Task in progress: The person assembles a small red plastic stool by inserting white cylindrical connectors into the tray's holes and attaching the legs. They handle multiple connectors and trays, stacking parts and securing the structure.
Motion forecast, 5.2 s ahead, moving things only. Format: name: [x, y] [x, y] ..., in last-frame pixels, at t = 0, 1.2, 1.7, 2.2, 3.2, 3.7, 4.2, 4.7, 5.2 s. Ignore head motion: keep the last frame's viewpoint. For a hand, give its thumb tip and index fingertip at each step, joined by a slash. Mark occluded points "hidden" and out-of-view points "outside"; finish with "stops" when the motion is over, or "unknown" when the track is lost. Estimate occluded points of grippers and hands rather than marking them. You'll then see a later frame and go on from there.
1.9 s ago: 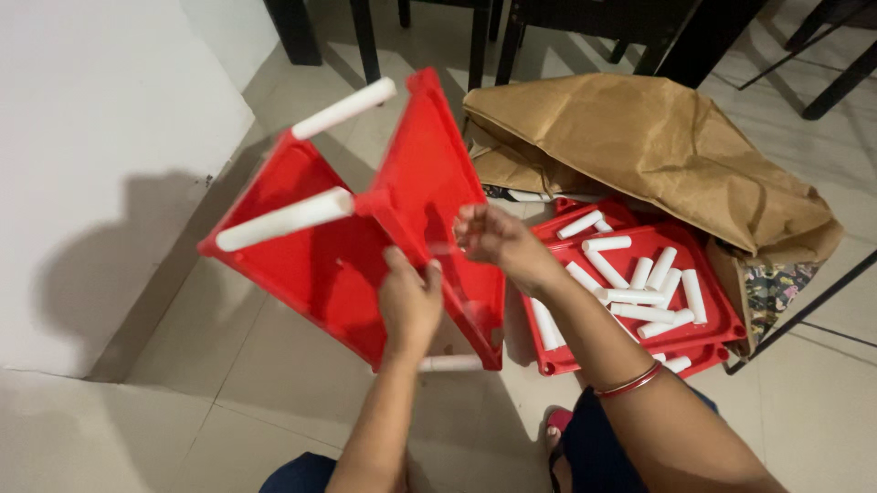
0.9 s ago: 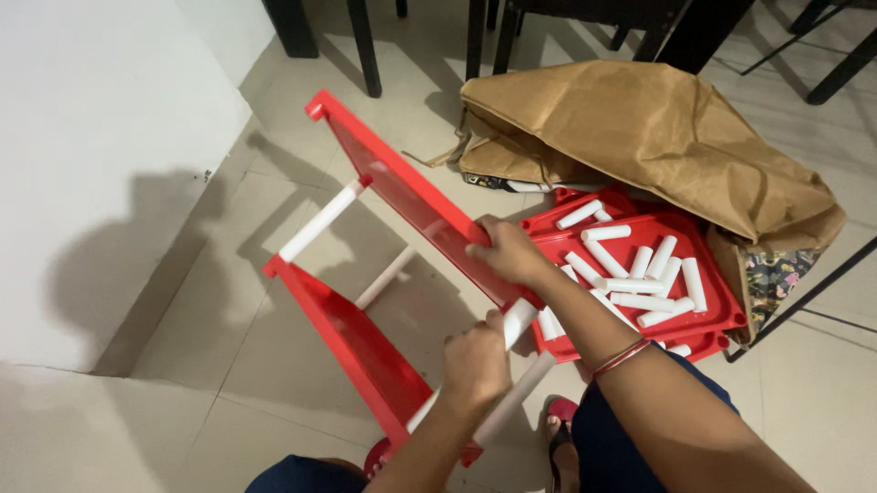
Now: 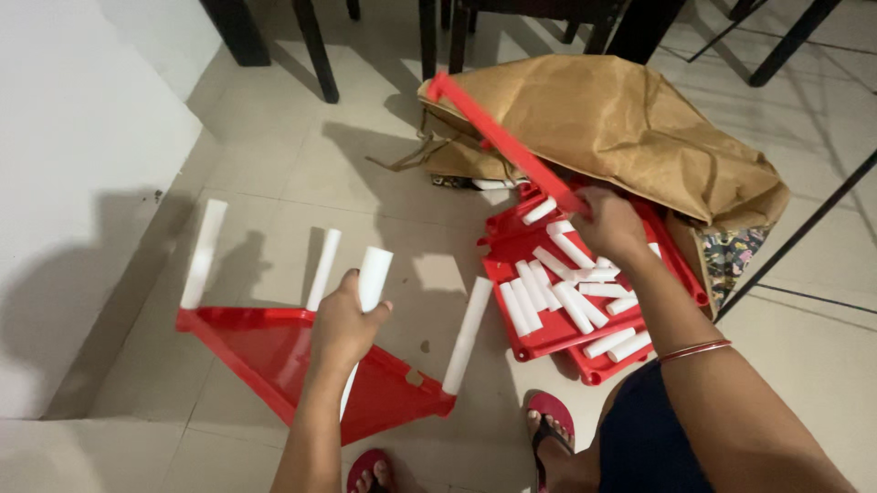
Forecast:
red plastic tray with sticker: [510, 148] [568, 254] [573, 258] [573, 258] [573, 258] [573, 258] [573, 258] [562, 252] [578, 265]
plain red plastic tray: [308, 363] [357, 329] [422, 331] [422, 330] [386, 328] [414, 293] [425, 271] [429, 258] [434, 254]
short white tube: [371, 283] [342, 243] [379, 238] [287, 234] [469, 224] [624, 228] [614, 309] [597, 294] [597, 294]
short white tube: [347, 383] [408, 313] [445, 290] [451, 277] [448, 242] [394, 223] [413, 199] stops
short white tube: [477, 307] [397, 161] [429, 149] [421, 144] [485, 152] [449, 127] [477, 125] [489, 123] [495, 126]
short white tube: [459, 366] [434, 210] [478, 198] [471, 188] [516, 205] [489, 175] [507, 172] [516, 170] [519, 175]
short white tube: [329, 249] [254, 261] [306, 285] [319, 275] [342, 254] [354, 255] [378, 229] hidden hidden
short white tube: [318, 290] [290, 293] [341, 310] [352, 321] [366, 293] [372, 276] hidden hidden hidden
long white two-piece tube leg: [203, 253] [189, 378] [258, 406] [247, 407] [255, 326] [279, 337] [299, 292] [321, 255] [328, 238]
left hand: [388, 306]/[365, 286] [361, 233]/[352, 239] [374, 234]/[386, 219] [288, 210]/[279, 211] [415, 223]/[452, 215] [420, 240]/[395, 193] [432, 212]/[412, 169] [433, 206]/[405, 168] [429, 214]/[403, 176]
right hand: [570, 217]/[578, 193] [505, 276]/[503, 258] [444, 327]/[424, 292] [441, 305]/[426, 252] [476, 236]/[455, 242] [612, 242]/[615, 234] [595, 336]/[601, 320] [582, 324]/[561, 317] [645, 318]/[643, 331]

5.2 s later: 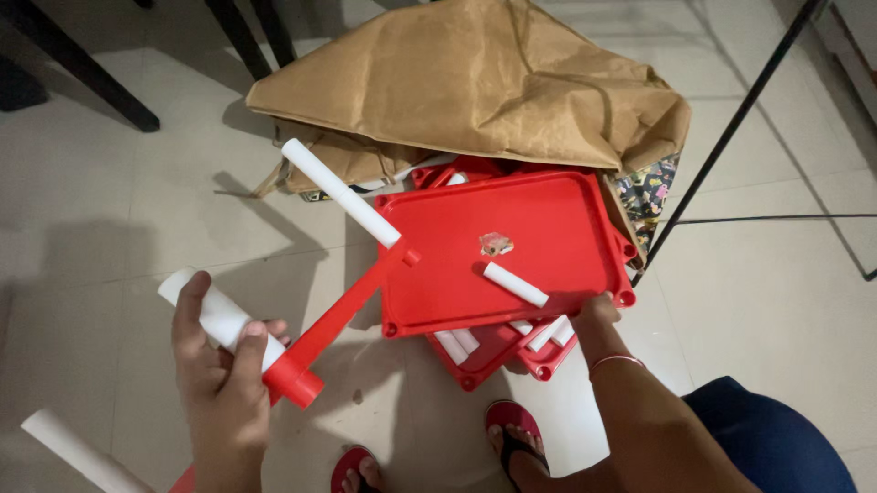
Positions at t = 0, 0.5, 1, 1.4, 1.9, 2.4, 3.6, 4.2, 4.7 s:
red plastic tray with sticker: [499, 252] [509, 256] [504, 275] stops
plain red plastic tray: [285, 377] [281, 379] [274, 415] [274, 416] [260, 423] [250, 417] [315, 328] [327, 317] [269, 317]
short white tube: [222, 318] [226, 316] [225, 376] [206, 434] outside outside [536, 283] [566, 315] [566, 315]
short white tube: [314, 167] [313, 170] [327, 181] [363, 207] [455, 317] [423, 275] [430, 163] [425, 151] [420, 161]
short white tube: [371, 220] [373, 222] [387, 236] [409, 268] [452, 367] [430, 353] [445, 252] [441, 237] [418, 253]
short white tube: hidden hidden [192, 359] [194, 367] [204, 347] [216, 326] [303, 233] [307, 231] [333, 233]
short white tube: hidden hidden [223, 385] [225, 406] [223, 392] [221, 377] [315, 283] [319, 280] [333, 280]
long white two-piece tube leg: [85, 457] [83, 478] outside [45, 485] [82, 355] [27, 366] [150, 286] [155, 279] [175, 246]
left hand: [256, 328]/[203, 284] [265, 319]/[175, 294] [293, 306]/[288, 288] [303, 340]/[290, 285] [314, 398]/[231, 369] [327, 419]/[282, 402] [272, 345]/[236, 344] [265, 327]/[226, 334] [263, 329]/[157, 310]
right hand: [582, 281]/[584, 291] [617, 292]/[658, 320] [423, 307]/[410, 277] [309, 312]/[310, 264] [261, 289]/[275, 292] [249, 327]/[252, 311] [546, 256]/[540, 249] [518, 224]/[520, 208] [407, 211]/[411, 211]

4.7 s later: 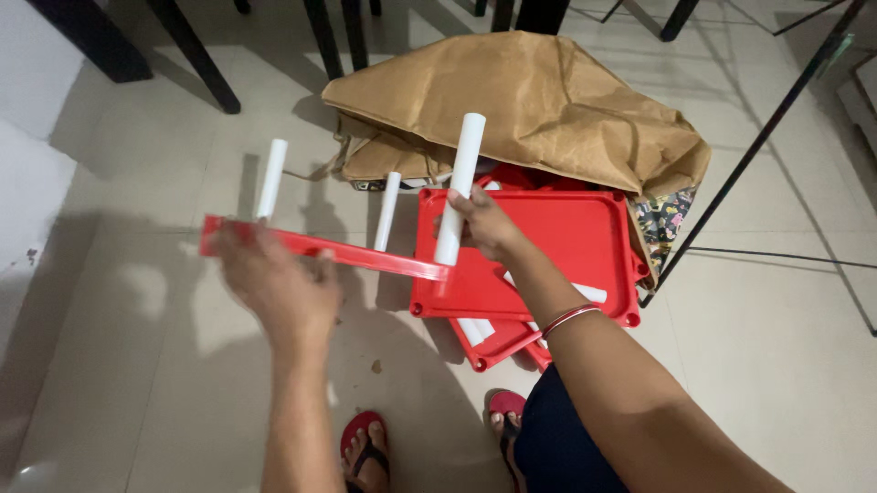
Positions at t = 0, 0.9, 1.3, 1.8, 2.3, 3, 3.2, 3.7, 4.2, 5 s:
plain red plastic tray: [329, 252] [288, 256] [283, 258] [268, 264] [263, 270] [262, 268] [262, 269] [260, 259] [257, 257] [271, 255]
short white tube: [467, 151] [462, 206] [459, 200] [446, 191] [438, 184] [433, 178] [433, 178] [494, 154] [553, 263] [567, 272]
short white tube: [452, 229] [417, 278] [416, 270] [409, 262] [402, 259] [399, 256] [399, 255] [396, 254] [412, 248] [421, 241]
short white tube: [391, 193] [407, 229] [403, 235] hidden hidden hidden hidden hidden hidden hidden
short white tube: [384, 231] [391, 258] [390, 262] hidden hidden hidden hidden hidden hidden hidden
long white two-piece tube leg: [271, 179] [303, 175] [301, 188] [302, 193] [285, 204] [298, 204] [294, 206] [301, 203] stops
left hand: [328, 254]/[257, 219] [406, 303]/[401, 284] [400, 301]/[401, 283] [400, 299]/[392, 281] [399, 292]/[394, 275] [402, 294]/[393, 276] [399, 292]/[389, 274] [394, 292]/[384, 269] [397, 289]/[389, 268] [411, 288]/[401, 264]
right hand: [450, 190]/[451, 194] [444, 194]/[449, 194] [451, 193]/[453, 188] [442, 178]/[440, 183] [422, 203]/[421, 204] [423, 192]/[420, 191] [416, 190]/[422, 194] [514, 159]/[492, 156] [557, 255]/[558, 255] [444, 218]/[433, 231]

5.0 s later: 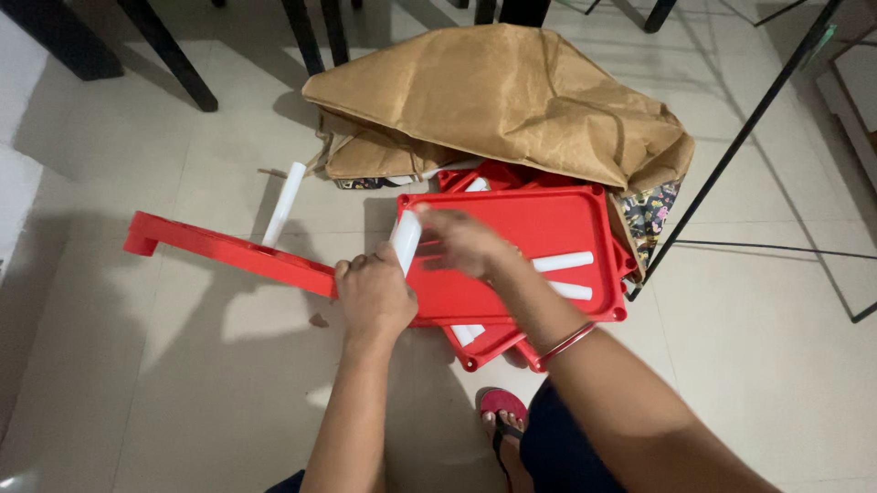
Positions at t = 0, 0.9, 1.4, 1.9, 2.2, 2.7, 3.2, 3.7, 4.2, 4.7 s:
plain red plastic tray: [249, 259] [258, 269] [241, 284] [241, 268] [246, 254] [242, 274] [164, 317] [257, 283] [286, 269] [323, 298]
short white tube: [403, 242] [369, 258] [362, 237] [492, 242] [515, 253] [474, 258] stops
short white tube: hidden hidden hidden [386, 240] [388, 240] [390, 219] [332, 174] [435, 64] [337, 96] [371, 157]
short white tube: hidden hidden hidden [383, 272] [385, 269] [387, 260] [347, 227] [460, 143] [358, 213] [353, 246]
long white two-piece tube leg: [284, 205] [273, 218] [272, 235] [280, 222] [285, 214] [280, 227] [219, 237] [346, 176] [437, 157] [489, 235]
left hand: [397, 287]/[386, 262] [395, 318]/[355, 269] [371, 316]/[325, 271] [367, 315]/[331, 272] [376, 301]/[343, 261] [369, 300]/[325, 267] [226, 306]/[182, 310] [69, 371]/outside [349, 234]/[318, 204] [362, 273]/[334, 244]
right hand: [429, 214]/[419, 227] [382, 226]/[386, 220] [381, 203]/[379, 204] [519, 225]/[522, 229] [535, 249]/[534, 254] [525, 211]/[541, 195] [444, 202]/[458, 190] [455, 186]/[456, 182] [355, 263]/[360, 232] [398, 196]/[400, 176]

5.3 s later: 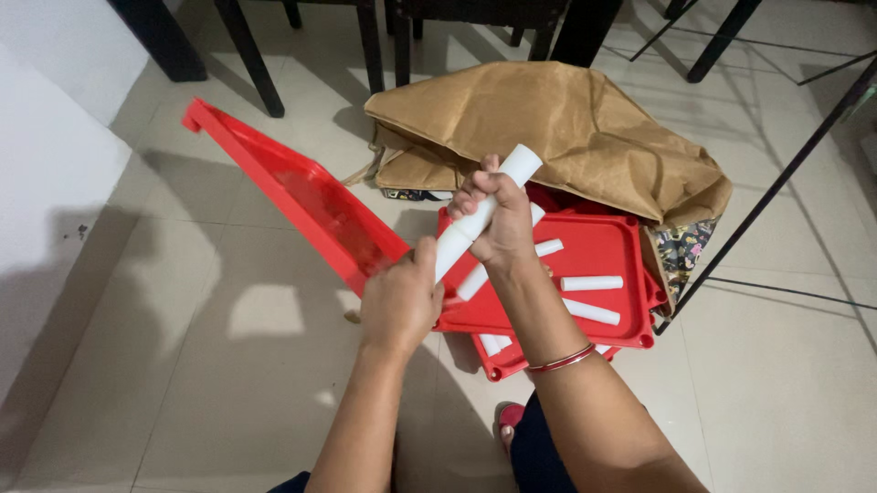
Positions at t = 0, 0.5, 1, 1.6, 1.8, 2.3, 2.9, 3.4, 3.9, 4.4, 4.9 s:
plain red plastic tray: [336, 226] [416, 238] [347, 233] [375, 237] [370, 252] [390, 247] [433, 228] [439, 231] [413, 267] [392, 207] [362, 197]
short white tube: [502, 186] [520, 170] [491, 154] [560, 147] [595, 139] [593, 210] [550, 276] [508, 269] stops
short white tube: [449, 249] [455, 255] [447, 233] [453, 253] [435, 253] [371, 206] [400, 189] [407, 195] [477, 192] [497, 200] [495, 202]
long white two-piece tube leg: [496, 256] [617, 261] [536, 220] [552, 274] [532, 292] [512, 164] [545, 138] [532, 117] [542, 149] [576, 197] [560, 186]
left hand: [440, 284]/[428, 254] [454, 284]/[437, 249] [441, 271]/[425, 242] [444, 284]/[432, 248] [430, 281]/[414, 253] [393, 222]/[361, 204] [421, 202]/[393, 189] [410, 189]/[403, 186] [455, 212]/[460, 191] [485, 302]/[449, 226] [469, 295]/[446, 238]
right hand: [482, 177]/[490, 170] [514, 187]/[515, 179] [458, 168]/[472, 167] [568, 162]/[554, 129] [612, 132]/[586, 123] [596, 207]/[596, 210] [566, 275]/[564, 269] [566, 185]/[576, 166] [458, 212]/[463, 193] [482, 169]/[486, 184] [476, 191]/[482, 183]

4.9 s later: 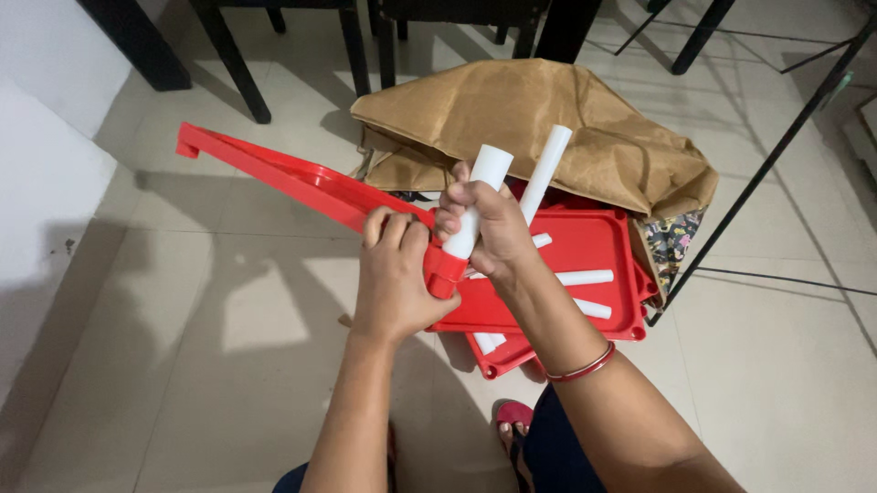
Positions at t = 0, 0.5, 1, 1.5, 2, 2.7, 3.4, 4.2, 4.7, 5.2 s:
plain red plastic tray: [343, 201] [385, 205] [364, 233] [369, 238] [372, 221] [392, 214] [360, 203] [358, 298] [342, 305] [357, 301]
short white tube: [476, 201] [505, 200] [454, 181] [549, 123] [579, 239] [558, 243] [550, 233] stops
long white two-piece tube leg: [540, 182] [593, 208] [540, 176] [529, 204] [499, 127] [522, 129] [514, 144] [429, 198] [417, 220] [446, 222]
left hand: [455, 295]/[429, 239] [470, 303]/[444, 236] [430, 256]/[413, 228] [403, 255]/[392, 231] [382, 232]/[368, 205] [394, 226]/[379, 198] [299, 224]/[233, 205] [377, 291]/[362, 244] [340, 268]/[326, 253] [365, 265]/[364, 258]
right hand: [458, 191]/[463, 183] [521, 194]/[508, 187] [428, 205]/[444, 195] [569, 136]/[532, 109] [585, 231]/[582, 228] [570, 233]/[588, 229] [502, 156]/[497, 168] [421, 195]/[387, 213] [448, 171]/[443, 178] [485, 179]/[485, 189]

